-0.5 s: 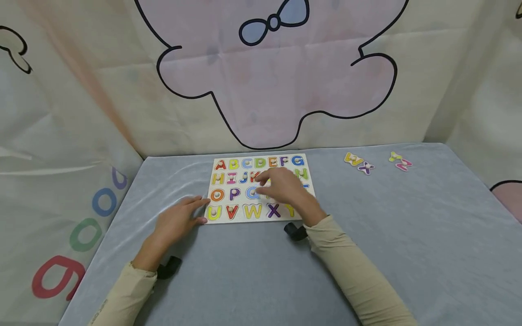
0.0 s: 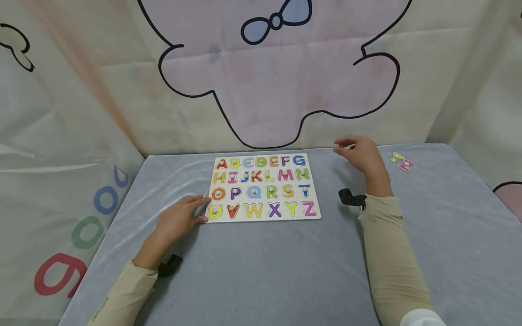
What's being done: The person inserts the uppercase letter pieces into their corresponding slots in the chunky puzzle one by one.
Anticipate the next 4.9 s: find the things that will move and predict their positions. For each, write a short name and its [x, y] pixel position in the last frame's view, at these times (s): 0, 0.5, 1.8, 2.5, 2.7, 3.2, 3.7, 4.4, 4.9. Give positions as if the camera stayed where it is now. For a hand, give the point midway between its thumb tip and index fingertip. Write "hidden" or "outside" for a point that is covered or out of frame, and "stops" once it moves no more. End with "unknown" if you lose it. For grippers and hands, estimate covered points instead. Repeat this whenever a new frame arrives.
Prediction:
yellow-orange letter W piece: [353, 159] [352, 159] [338, 165] [286, 181] [273, 193] [253, 211] stops
right hand: [338, 147] [359, 158] [344, 165] [293, 183] [279, 196] [258, 213] [256, 213] [328, 160] [371, 161]

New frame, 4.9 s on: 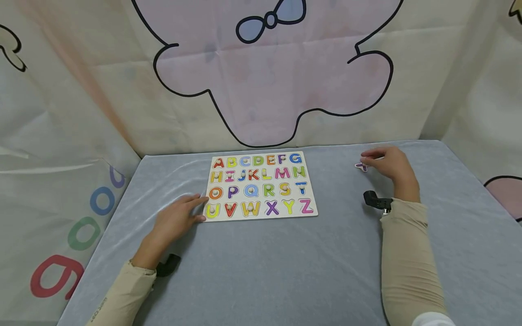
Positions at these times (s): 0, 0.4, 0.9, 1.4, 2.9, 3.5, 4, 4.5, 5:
purple letter X piece: [362, 166] [361, 165] [357, 164] [355, 166] [271, 208] stops
right hand: [366, 158] [370, 165] [364, 164] [361, 165] [273, 211] [306, 174] [378, 141] [397, 152] [392, 152]

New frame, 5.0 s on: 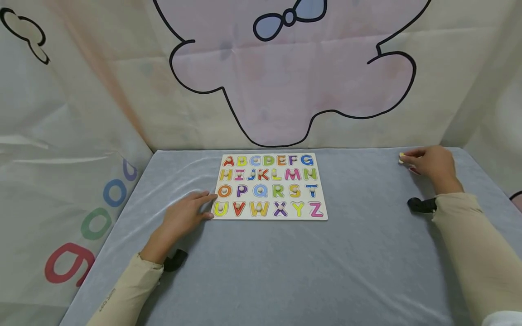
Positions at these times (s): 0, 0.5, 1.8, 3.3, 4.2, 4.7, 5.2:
yellow-green letter Y piece: [402, 158] [364, 166] [342, 181] [321, 186] [298, 208] stops
right hand: [409, 158] [370, 167] [348, 184] [327, 187] [302, 213] [332, 182] [411, 161]

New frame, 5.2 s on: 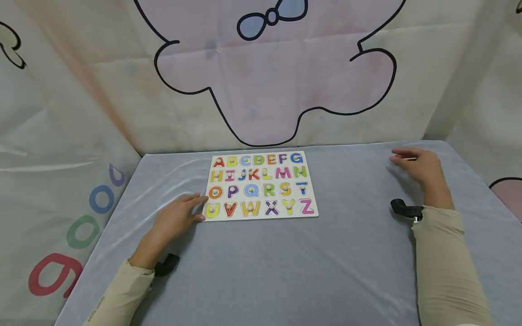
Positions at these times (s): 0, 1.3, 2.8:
pink letter Z piece: hidden [378, 160] [331, 182]
right hand: [397, 155] [381, 157] [337, 183]

